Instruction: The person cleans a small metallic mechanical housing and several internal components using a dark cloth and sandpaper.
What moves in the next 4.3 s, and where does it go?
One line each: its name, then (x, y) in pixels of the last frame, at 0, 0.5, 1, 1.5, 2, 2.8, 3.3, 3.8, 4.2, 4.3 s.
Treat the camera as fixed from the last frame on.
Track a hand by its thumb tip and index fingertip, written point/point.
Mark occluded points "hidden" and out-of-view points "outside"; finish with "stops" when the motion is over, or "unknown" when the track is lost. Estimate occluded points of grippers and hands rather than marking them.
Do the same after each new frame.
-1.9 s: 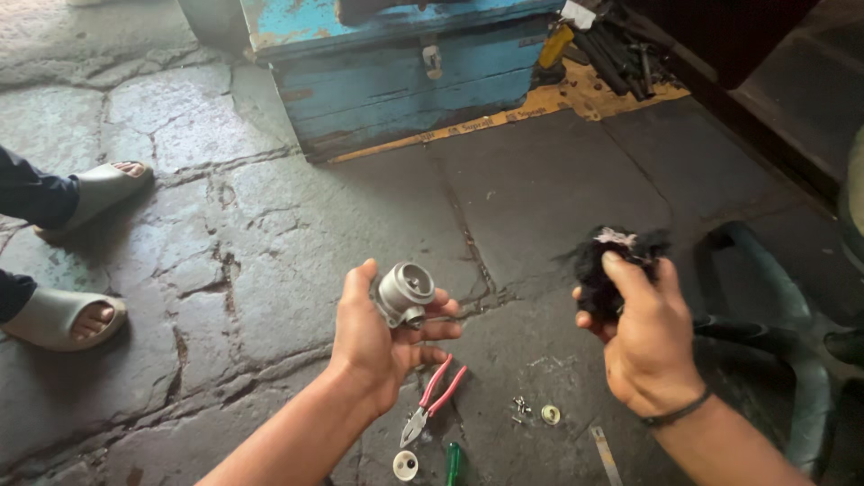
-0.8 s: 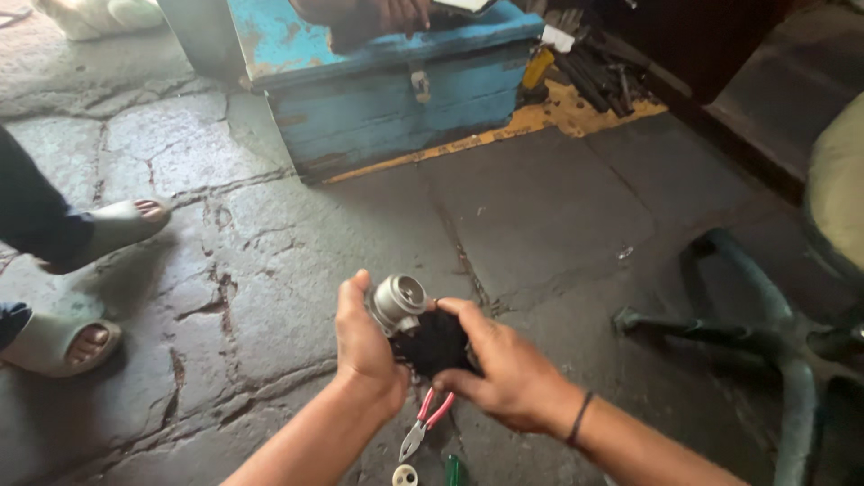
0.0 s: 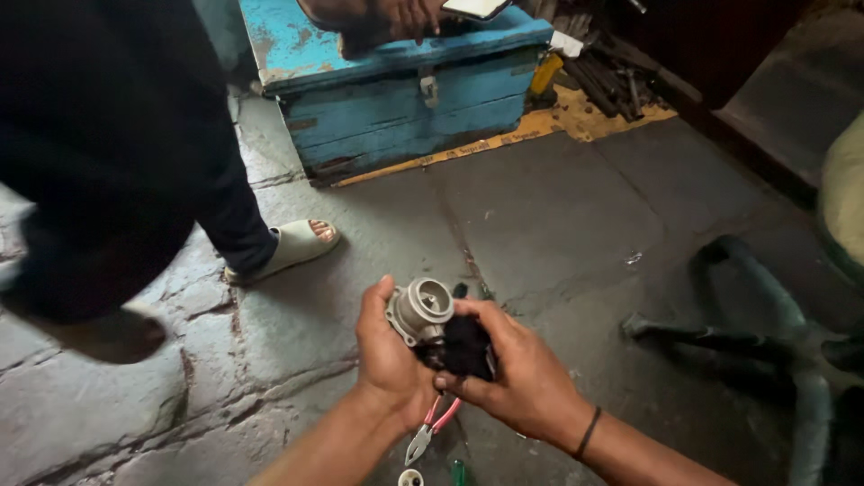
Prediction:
silver metal housing: (421, 309) (404, 321) hidden hidden hidden (427, 310) (424, 305) (416, 294) (438, 304) (436, 302)
black cleaning cloth: (462, 347) (529, 322) (466, 363) (482, 357) (455, 369) (563, 275) (561, 279) (556, 256) (495, 292) (478, 305)
left hand: (384, 280)/(443, 295) (367, 295)/(435, 323) (435, 321)/(463, 354) (453, 324)/(449, 361) (428, 298)/(469, 340) (414, 285)/(422, 305) (454, 320)/(420, 292) (438, 308)/(410, 284) (450, 321)/(438, 297) (452, 329)/(445, 296)
right hand: (445, 381)/(455, 309) (521, 309)/(517, 311) (457, 377)/(450, 320) (477, 348)/(473, 322) (464, 377)/(455, 340) (597, 258)/(567, 263) (568, 266)/(583, 249) (570, 248)/(578, 232) (497, 315)/(501, 277) (484, 332)/(479, 291)

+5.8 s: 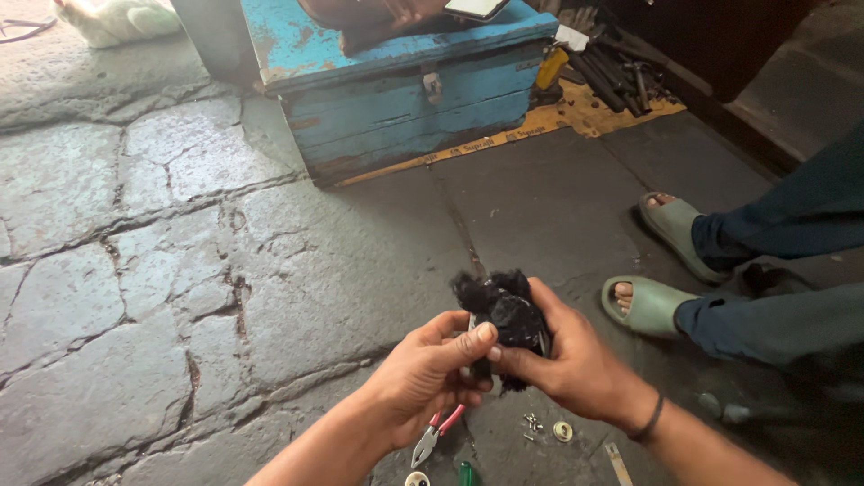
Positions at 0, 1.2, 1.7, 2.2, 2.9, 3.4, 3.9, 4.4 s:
silver metal housing: (475, 332) (456, 316) (412, 281) (382, 260) (396, 253) (404, 252) (406, 254) (413, 259)
black cleaning cloth: (510, 319) (583, 270) (538, 259) (569, 234) (531, 253) (520, 259) (528, 259) (519, 263)
left hand: (485, 328)/(486, 322) (456, 309)/(452, 293) (424, 278)/(394, 259) (411, 270)/(319, 196) (420, 275)/(345, 186) (416, 279)/(372, 197) (421, 279)/(366, 198) (432, 287)/(372, 204)
right hand: (496, 355)/(494, 307) (612, 259)/(558, 263) (517, 288)/(552, 241) (546, 240)/(571, 220) (508, 274)/(548, 231) (501, 285)/(533, 239) (511, 285)/(541, 237) (503, 291)/(535, 241)

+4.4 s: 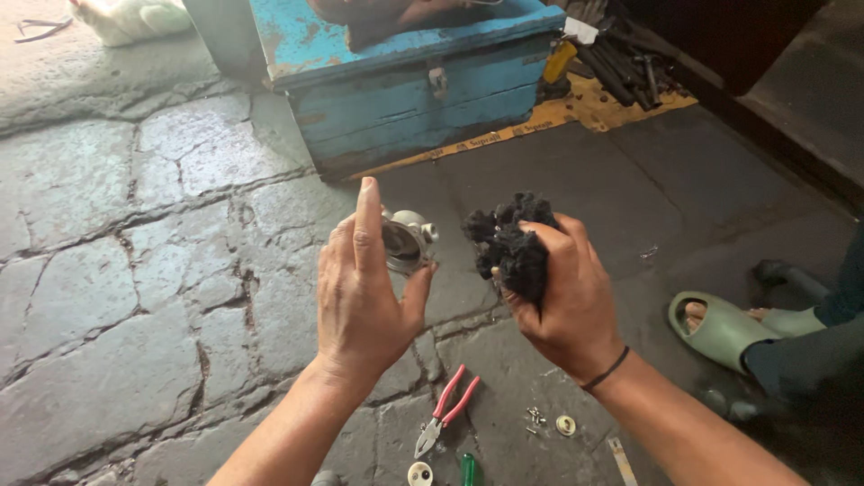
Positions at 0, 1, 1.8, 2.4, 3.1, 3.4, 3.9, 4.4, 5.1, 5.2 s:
silver metal housing: (406, 240) (476, 317) (432, 283) (446, 330) (429, 307) (446, 313) (478, 325) (442, 261) (448, 260) (459, 266)
black cleaning cloth: (513, 246) (498, 258) (482, 275) (479, 320) (510, 301) (447, 325) (530, 276) (458, 319) (432, 331) (438, 335)
left hand: (426, 270)/(364, 184) (467, 274)/(466, 291) (411, 248)/(451, 285) (431, 283)/(442, 343) (402, 256)/(435, 321) (426, 269)/(449, 347) (467, 283)/(470, 311) (406, 251)/(445, 253) (438, 266)/(435, 239) (451, 276)/(443, 239)
right hand: (497, 274)/(528, 223) (482, 277)/(481, 254) (481, 271)/(474, 258) (475, 345)/(491, 314) (495, 288)/(487, 304) (432, 349)/(443, 284) (513, 288)/(542, 263) (447, 362)/(475, 288) (557, 287)/(542, 262) (546, 281)/(528, 267)

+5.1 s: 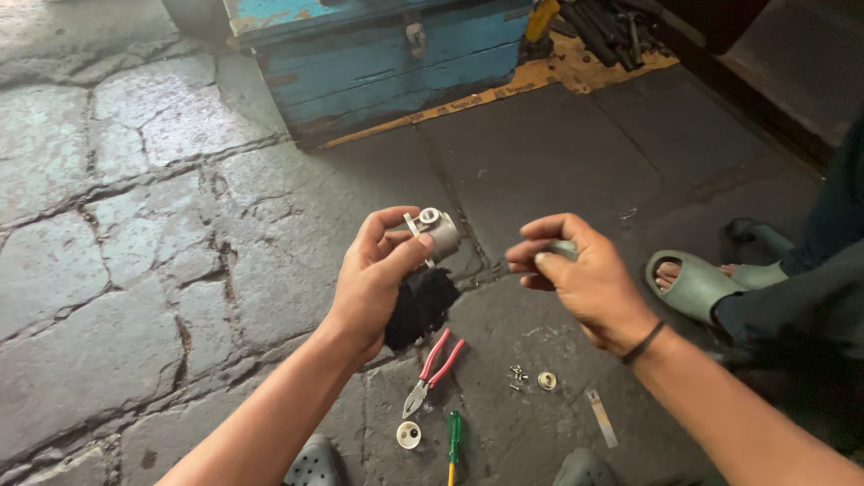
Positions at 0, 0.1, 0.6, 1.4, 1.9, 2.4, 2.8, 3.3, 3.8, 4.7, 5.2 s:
silver metal housing: (433, 235) (445, 240) (445, 256) (461, 285) (468, 299) (461, 292) (457, 305) (471, 305) (466, 300) (459, 295) (465, 291)
black cleaning cloth: (420, 306) (426, 310) (431, 324) (451, 360) (453, 376) (444, 373) (440, 385) (447, 395) (439, 391) (436, 385) (440, 382)
folded grey sandpaper: (562, 250) (549, 251) (536, 253) (549, 261) (530, 256) (532, 257) (516, 277) (524, 265) (516, 260) (518, 267) (515, 255)
left hand: (424, 241)/(420, 214) (437, 251)/(428, 213) (434, 255)/(446, 234) (481, 307)/(466, 277) (485, 330)/(481, 278) (485, 320)/(487, 268) (498, 346)/(503, 277) (502, 344)/(495, 316) (499, 341)/(496, 313) (490, 336)/(484, 308) (497, 331)/(486, 303)
right hand: (542, 257)/(527, 233) (531, 252)/(513, 239) (520, 253)/(512, 237) (529, 273)/(521, 256) (504, 277)/(500, 262) (500, 265)/(496, 258) (485, 294)/(466, 277) (484, 274)/(488, 269) (477, 267)/(482, 264) (487, 276)/(486, 278) (482, 267)/(485, 263)

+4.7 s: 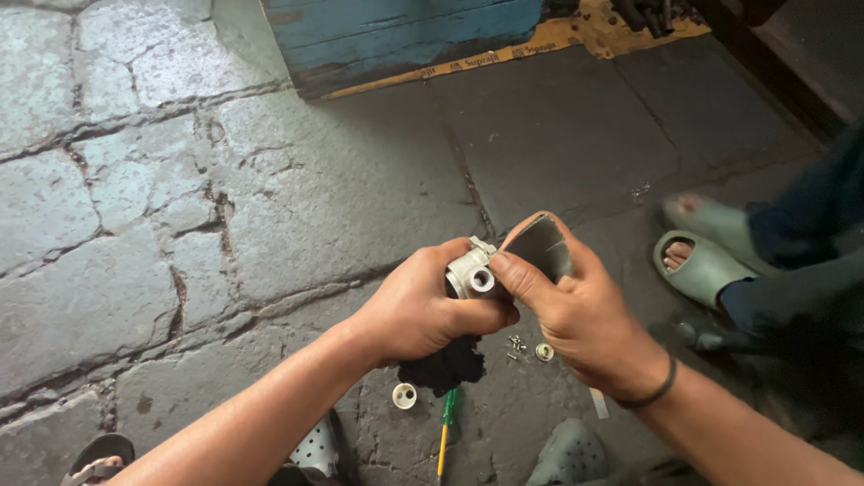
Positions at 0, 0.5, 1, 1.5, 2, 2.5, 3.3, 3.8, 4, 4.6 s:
silver metal housing: (474, 273) (480, 269) (484, 274) (471, 267) (472, 263) (468, 266) (426, 233) (461, 266) (475, 279) (518, 320)
black cleaning cloth: (444, 366) (448, 362) (453, 365) (439, 359) (438, 361) (437, 353) (480, 302) (500, 298) (528, 304) (552, 307)
folded grey sandpaper: (540, 247) (538, 233) (537, 225) (556, 212) (568, 234) (567, 246) (551, 265) (544, 289) (570, 275) (596, 278)
left hand: (505, 319)/(499, 287) (513, 313)/(501, 282) (512, 315)/(499, 280) (507, 312)/(496, 264) (486, 313)/(480, 243) (482, 306)/(486, 239) (450, 264)/(438, 237) (501, 348)/(497, 313) (521, 355)/(512, 326) (543, 363)/(550, 329)
right hand: (506, 254)/(504, 256) (501, 245)/(504, 241) (500, 237)/(495, 240) (526, 218)/(511, 240) (544, 240)/(545, 237) (546, 252)/(545, 230) (518, 292)/(513, 280) (500, 322)/(518, 282) (515, 291)/(533, 274) (549, 296)/(559, 286)

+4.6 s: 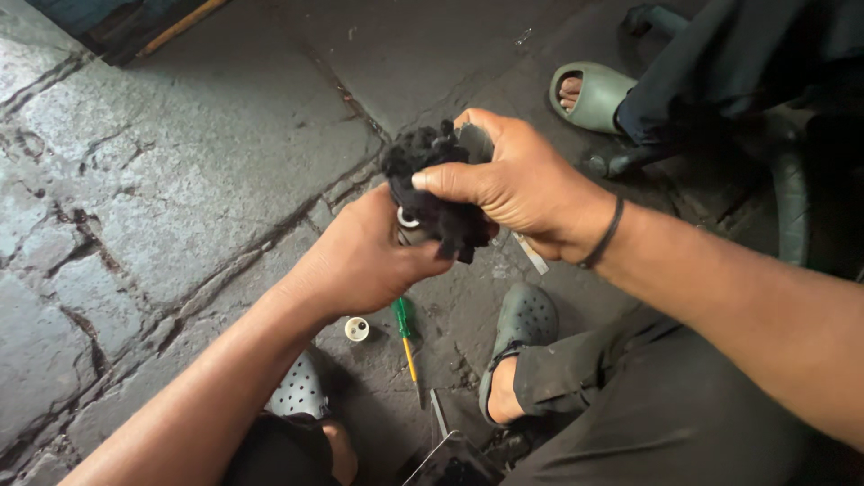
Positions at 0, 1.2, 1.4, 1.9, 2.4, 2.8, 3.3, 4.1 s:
silver metal housing: (409, 220) (339, 149) (332, 123) (319, 131) (339, 123) (352, 144) (331, 129) (347, 136)
black cleaning cloth: (439, 193) (440, 134) (369, 200) (356, 208) (358, 210) (328, 193) (332, 202) (339, 217)
folded grey sandpaper: (474, 144) hidden hidden (443, 169) (466, 152) hidden hidden (473, 104)
left hand: (445, 254)/(449, 217) (349, 125)/(394, 160) (322, 117)/(383, 145) (337, 116)/(363, 155) (380, 158)/(342, 97) (346, 185)/(337, 105) (317, 167)/(311, 78) (378, 171)/(336, 104)
right hand: (431, 182)/(441, 167) (500, 98)/(431, 77) (393, 216)/(374, 176) (423, 179)/(377, 165) (461, 168)/(408, 154) (433, 187)/(351, 111) (430, 197)/(343, 124) (433, 114)/(425, 122)

